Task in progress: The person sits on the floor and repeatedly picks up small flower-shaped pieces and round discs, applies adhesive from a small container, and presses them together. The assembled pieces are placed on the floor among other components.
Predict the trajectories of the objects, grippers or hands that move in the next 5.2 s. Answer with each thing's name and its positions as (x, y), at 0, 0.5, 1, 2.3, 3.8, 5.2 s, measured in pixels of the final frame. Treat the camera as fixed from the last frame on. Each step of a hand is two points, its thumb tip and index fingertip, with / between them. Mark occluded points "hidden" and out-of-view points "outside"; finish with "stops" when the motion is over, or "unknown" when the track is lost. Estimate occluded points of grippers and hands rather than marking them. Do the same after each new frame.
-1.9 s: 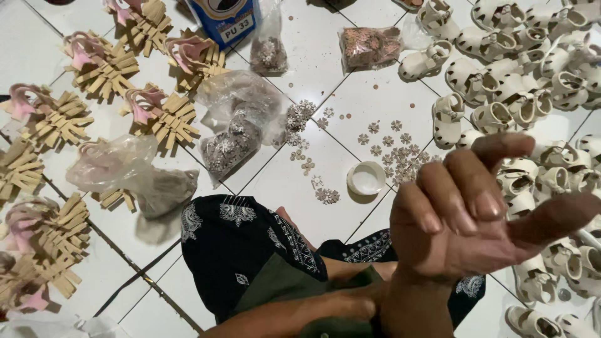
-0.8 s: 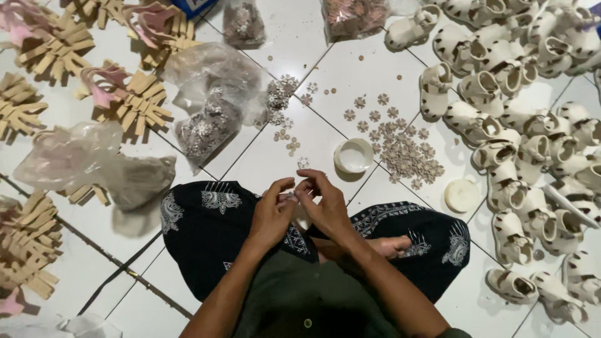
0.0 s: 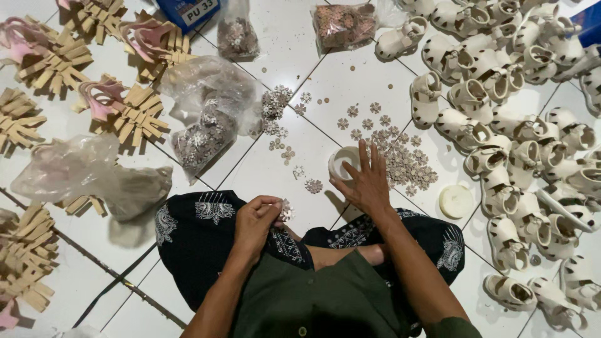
pink and silver flower piece: (285, 211) (294, 203) (307, 192) (313, 178) (273, 190) (310, 196)
small round beige disc: hidden hidden hidden hidden (294, 149) (314, 195)
left hand: (280, 204)/(282, 201) (287, 198)/(288, 196) (299, 192)/(303, 192) (306, 177)/(317, 173) (264, 189)/(277, 187) (304, 191)/(313, 189)
right hand: (332, 183)/(344, 164) (344, 183)/(352, 182) (314, 195)/(320, 172) (320, 199)/(314, 180) (294, 154)/(296, 140) (318, 199)/(327, 177)

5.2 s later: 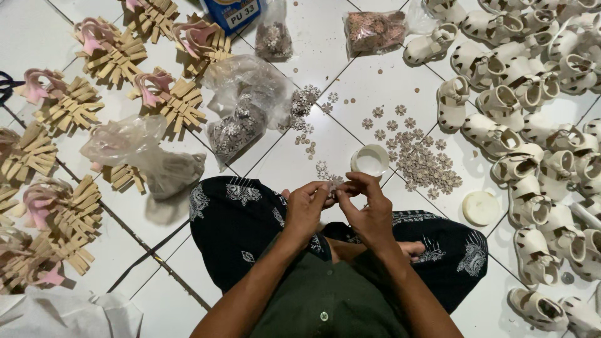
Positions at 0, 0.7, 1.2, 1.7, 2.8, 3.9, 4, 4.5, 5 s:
pink and silver flower piece: (332, 190) (335, 188) (334, 192) (336, 195) (400, 152) hidden hidden hidden hidden
pink and silver flower piece: hidden hidden hidden hidden (336, 184) (331, 184) (333, 182) (332, 171) (333, 164)
left hand: (326, 187)/(336, 186) (330, 191)/(335, 189) (322, 186)/(335, 191) (325, 188)/(339, 191) (325, 201)/(326, 192) (306, 187)/(310, 191) (308, 186)/(314, 191) (329, 161)/(331, 168) (327, 160)/(326, 157)
right hand: (340, 193)/(351, 173) (346, 192)/(354, 173) (343, 193)/(353, 172) (346, 195)/(357, 173) (397, 150)/(410, 138) (335, 188)/(335, 177) (337, 187)/(335, 172) (340, 170)/(346, 153) (341, 164)/(346, 149)

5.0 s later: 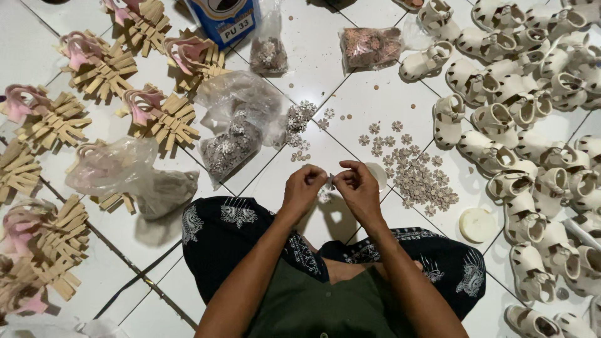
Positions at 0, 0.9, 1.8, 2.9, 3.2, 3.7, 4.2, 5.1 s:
pink and silver flower piece: (330, 181) (306, 191) (323, 195) (333, 196) (333, 196) (315, 196) (291, 193) (315, 193)
small round beige disc: hidden hidden hidden hidden hidden hidden (312, 165) (345, 187)
left hand: (323, 175)/(322, 172) (303, 188)/(306, 186) (315, 191)/(321, 192) (327, 195)/(335, 193) (328, 196)/(334, 195) (306, 193)/(314, 194) (284, 194)/(292, 195) (306, 193)/(313, 195)
right hand: (337, 180)/(342, 164) (358, 192)/(367, 176) (362, 197)/(366, 197) (339, 214)/(334, 195) (339, 214)/(334, 196) (353, 206)/(359, 189) (313, 175)/(317, 158) (352, 182)/(359, 170)

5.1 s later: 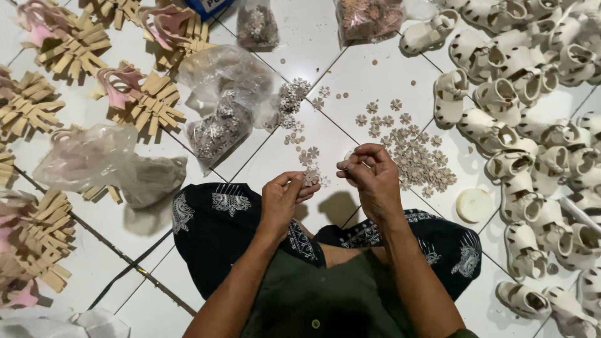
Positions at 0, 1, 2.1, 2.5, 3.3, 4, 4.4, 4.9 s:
pink and silver flower piece: (310, 177) (333, 177) (339, 183) (338, 186) (339, 190) stops
small round beige disc: (342, 170) (347, 185) (346, 184) (346, 184) (345, 187) (343, 189) (340, 190) (337, 192)
left hand: (301, 176)/(308, 178) (323, 175)/(331, 175) (330, 179)/(339, 180) (324, 179)/(338, 183) (335, 187)/(340, 187) (330, 182)/(341, 187) (339, 192)/(341, 192) (320, 178)/(338, 187)
right hand: (349, 165)/(356, 151) (350, 186)/(362, 161) (356, 182)/(367, 163) (351, 182)/(361, 161) (353, 183)/(361, 164) (349, 185)/(359, 163) (350, 190)/(357, 171) (355, 187)/(361, 169)

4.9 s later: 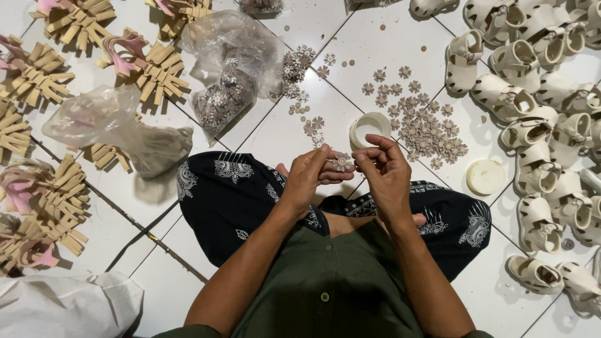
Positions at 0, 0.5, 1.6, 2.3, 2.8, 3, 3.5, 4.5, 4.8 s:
pink and silver flower piece: (342, 162) (345, 168) (348, 166) (368, 165) (405, 127) (399, 114) hidden hidden hidden
left hand: (324, 147)/(343, 157) (343, 168)/(347, 169) (333, 159)/(345, 168) (315, 165)/(317, 181) (305, 173)/(308, 181) (303, 172)/(308, 183) (302, 158)/(305, 172) (321, 163)/(318, 153) (316, 166)/(319, 163)
right hand: (360, 156)/(367, 138) (351, 160)/(361, 139) (357, 160)/(364, 142) (379, 161)/(386, 149) (405, 123)/(414, 114) (400, 111)/(410, 102) (365, 147)/(367, 133) (334, 159)/(336, 135) (362, 157)/(373, 137)

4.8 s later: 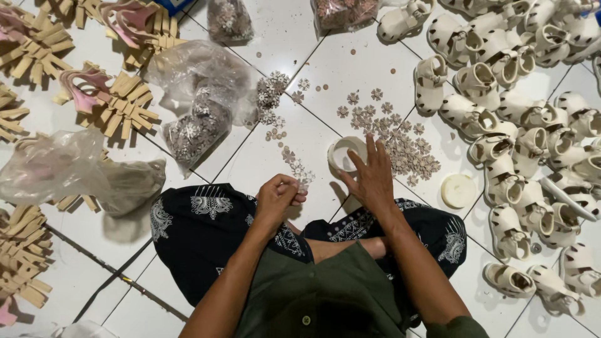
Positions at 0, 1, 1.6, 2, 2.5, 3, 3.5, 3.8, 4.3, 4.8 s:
pink and silver flower piece: (300, 186) (313, 183) (316, 180) (319, 177) (319, 180) (316, 180) (305, 185) (278, 177) (269, 178) (296, 175)
small round beige disc: hidden hidden hidden hidden hidden hidden hidden hidden (289, 135) (326, 155)
left hand: (296, 187)/(298, 183) (308, 192)/(306, 175) (311, 178)/(316, 173) (311, 179)/(318, 175) (313, 182)/(320, 176) (309, 179)/(315, 174) (298, 188)/(303, 181) (271, 179)/(276, 174) (261, 180)/(266, 176) (287, 174)/(293, 171)
right hand: (341, 174)/(350, 154) (329, 186)/(331, 169) (328, 196)/(324, 181) (326, 196)/(319, 181) (325, 198)/(319, 181) (330, 197)/(324, 183) (334, 194)/(333, 180) (308, 160)/(313, 142) (291, 140)/(290, 126) (327, 157)/(334, 138)

